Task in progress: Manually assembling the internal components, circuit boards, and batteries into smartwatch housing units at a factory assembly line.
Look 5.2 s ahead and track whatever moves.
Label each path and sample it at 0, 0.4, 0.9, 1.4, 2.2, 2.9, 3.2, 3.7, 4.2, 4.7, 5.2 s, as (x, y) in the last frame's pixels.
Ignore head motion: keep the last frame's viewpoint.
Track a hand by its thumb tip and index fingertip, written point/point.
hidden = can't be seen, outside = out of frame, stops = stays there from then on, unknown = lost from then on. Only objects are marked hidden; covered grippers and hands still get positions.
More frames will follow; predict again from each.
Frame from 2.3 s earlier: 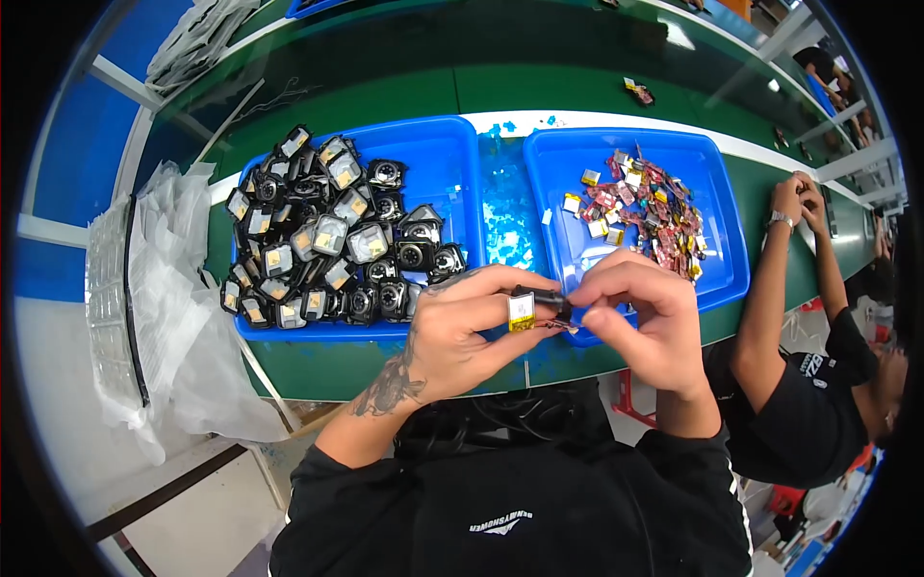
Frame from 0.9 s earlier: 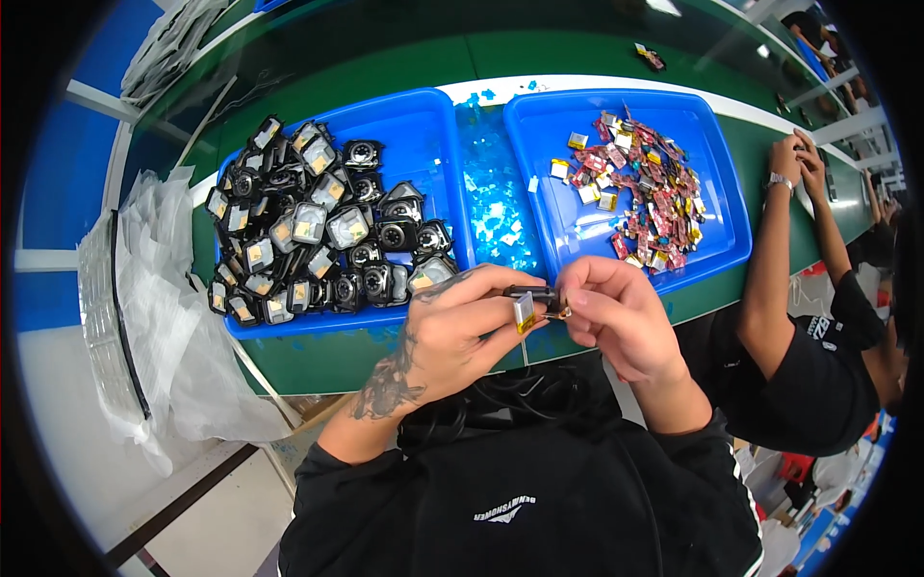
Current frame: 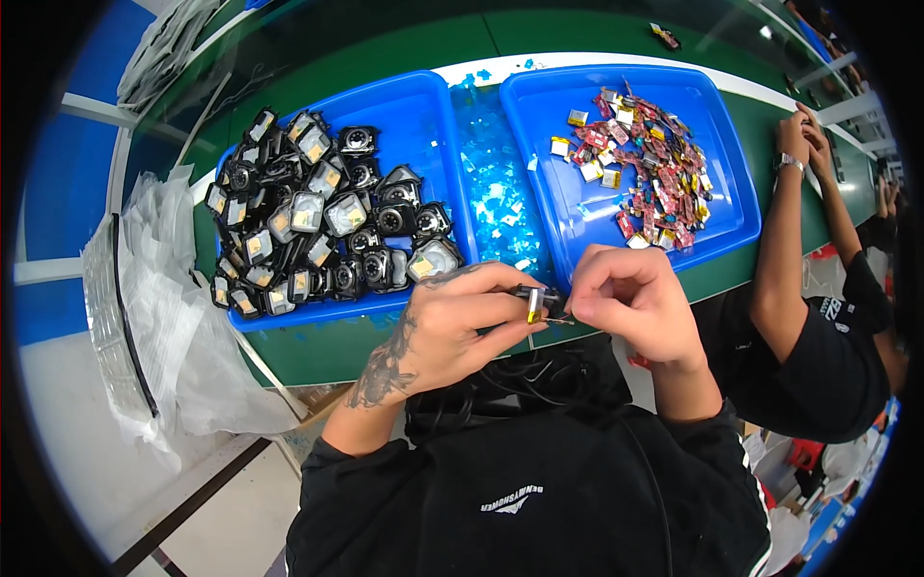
black smartwatch housing: (540, 296) (532, 276) (526, 259) (518, 253) (487, 46) outside stops
red circuit board with battery: (547, 310) (538, 283) (529, 272) (510, 262) (481, 44) outside stops
black smartwatch housing: hidden hidden hidden hidden hidden (458, 231) (440, 190) (489, 165) (558, 170) (467, 180) (444, 170)
red circuit board with battery: hidden hidden hidden hidden hidden hidden hidden (623, 176) (607, 215) (514, 213) (557, 223)
left hand: (526, 329)/(527, 314) (533, 305)/(531, 291) (528, 292)/(531, 250) (524, 279)/(498, 203) (399, 240)/(391, 213) (462, 253)/(474, 237) (448, 190)/(417, 147) (505, 197)/(524, 172) (585, 219)/(586, 198) (507, 206)/(508, 196) (461, 163)/(443, 123)
right hand: (571, 308)/(571, 307) (564, 296)/(569, 280) (551, 280)/(575, 261) (545, 270)/(557, 220) (489, 46)/(504, 24) (510, 231)/(511, 231) (680, 139)/(685, 128) (659, 161)/(671, 160) (603, 186)/(611, 181) (552, 230)/(535, 206) (579, 223)/(579, 207)

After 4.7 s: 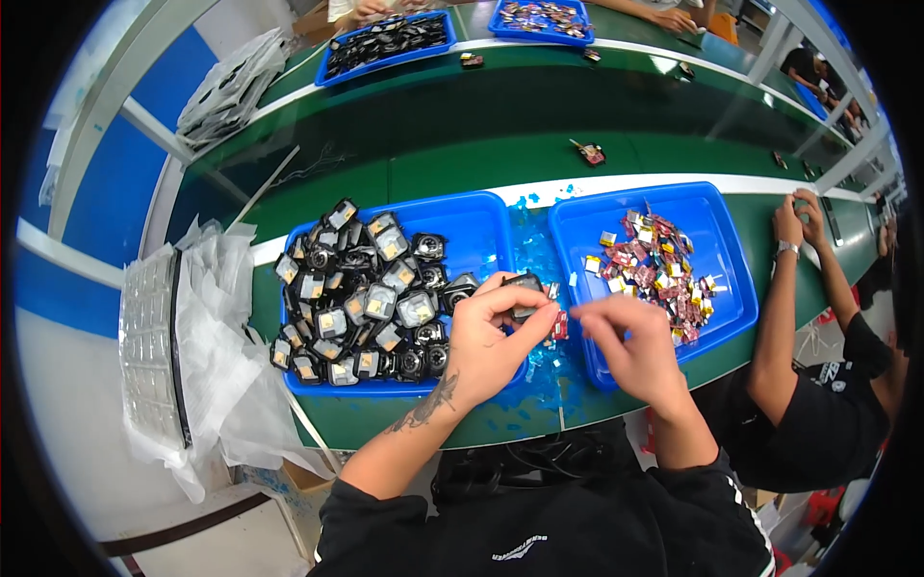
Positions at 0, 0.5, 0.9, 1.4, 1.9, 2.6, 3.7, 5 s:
black smartwatch housing: (523, 293) (506, 284) (559, 298) (566, 309) (568, 315) (580, 331) (551, 324) (557, 334)
red circuit board with battery: (557, 320) (593, 329) (567, 341) hidden hidden hidden (568, 354) (568, 356)
left hand: (552, 315)/(553, 307) (519, 279)/(504, 244) (563, 302)/(557, 277) (555, 333)/(552, 294) (552, 339)/(555, 298) (557, 351)/(566, 311) (551, 351)/(562, 326) (561, 361)/(570, 338)
right hand: (583, 333)/(571, 313) (606, 327)/(606, 315) (582, 312)/(581, 299) (572, 321)/(572, 309) (575, 334)/(574, 323) (576, 339)/(605, 337) (582, 357)/(584, 345) (582, 351)/(593, 331)

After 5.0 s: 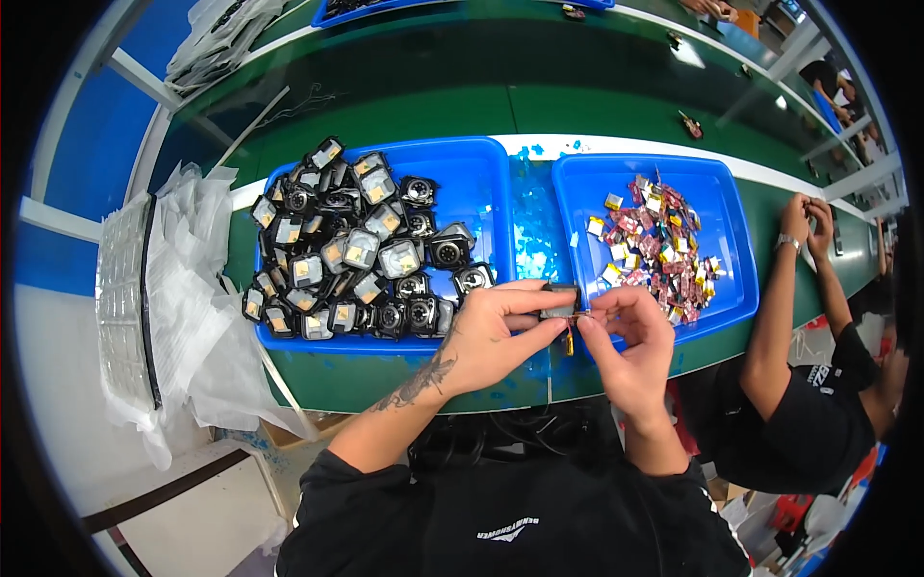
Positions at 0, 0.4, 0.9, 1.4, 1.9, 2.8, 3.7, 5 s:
black smartwatch housing: (560, 300) (558, 290) (538, 293) (425, 305) (561, 115) (635, 121) stops
red circuit board with battery: (572, 326) (561, 318) (544, 318) (430, 334) (567, 119) (644, 124) stops
black smartwatch housing: hidden hidden hidden hidden hidden (519, 222) (539, 238) (567, 248)
red circuit board with battery: hidden hidden hidden hidden hidden (642, 197) (655, 248) (575, 292)
left hand: (558, 329)/(569, 305) (553, 318)/(566, 279) (553, 311)/(556, 262) (539, 297)/(529, 234) (409, 278)/(403, 253) (526, 215)/(527, 199) (545, 247)/(562, 222) (558, 278)/(567, 223)
right hand: (581, 321)/(595, 301) (571, 310)/(589, 305) (569, 301)/(587, 261) (554, 286)/(561, 237) (551, 124)/(573, 106) (650, 209)/(648, 191) (663, 258)/(675, 220) (573, 270)/(576, 256)

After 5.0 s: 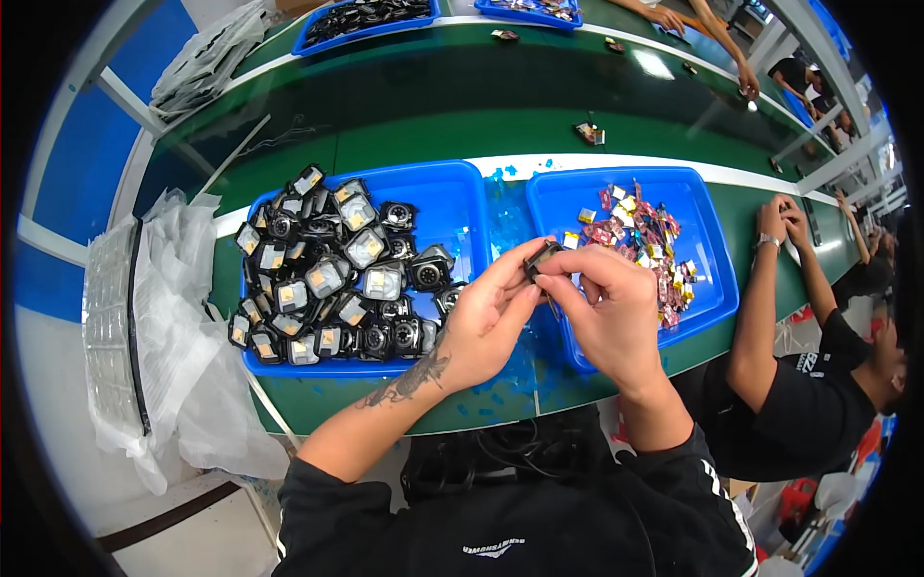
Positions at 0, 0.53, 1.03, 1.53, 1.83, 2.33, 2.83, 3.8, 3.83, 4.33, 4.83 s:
black smartwatch housing: (543, 261) (551, 275) (533, 262) (548, 270) (551, 290) (544, 296) (536, 298) (542, 292) (543, 292) (539, 300) (559, 291)
red circuit board with battery: (553, 303) (541, 303) (531, 303) (554, 307) (563, 323) (558, 323) (552, 323) (548, 286) (548, 288) (554, 295) (568, 288)
left hand: (535, 291)/(541, 237) (538, 301)/(547, 249) (516, 264)/(529, 236) (538, 307)/(562, 283) (553, 317)/(558, 305) (550, 314)/(559, 295) (572, 347)/(561, 293) (549, 316)/(551, 297) (549, 316)/(551, 297) (550, 323)/(545, 316) (548, 315)/(560, 275)
right hand: (549, 282)/(552, 268) (556, 286)/(580, 283) (564, 306)/(582, 275) (559, 321)/(564, 303) (575, 322)/(579, 311) (584, 306)/(586, 283) (559, 325)/(550, 312) (578, 305)/(578, 283) (577, 306)/(577, 286) (576, 318)/(581, 302) (566, 300)/(586, 272)

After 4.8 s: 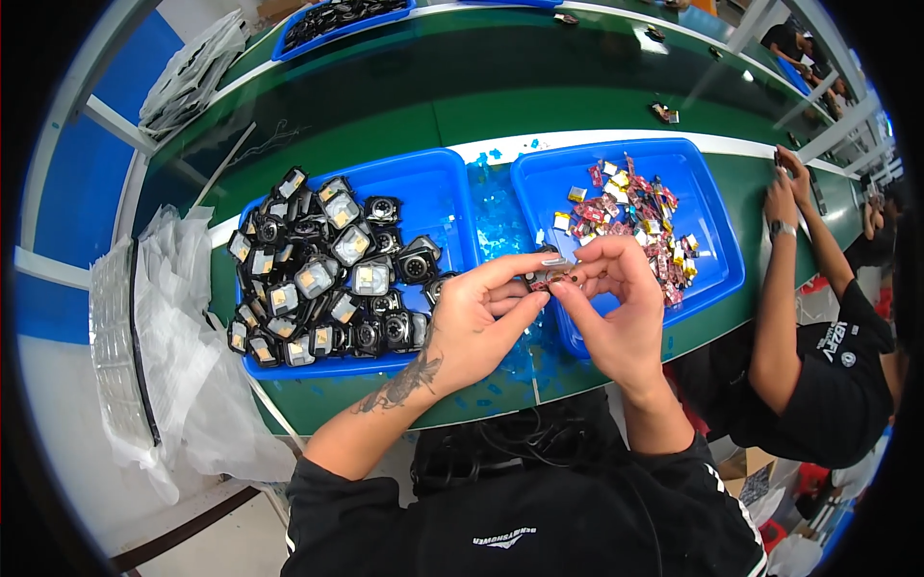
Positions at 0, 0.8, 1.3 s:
left hand: (540, 301)/(550, 259) (534, 282)/(529, 242) (528, 273)/(532, 250)
right hand: (558, 284)/(577, 254) (550, 293)/(558, 242) (542, 290)/(548, 237)

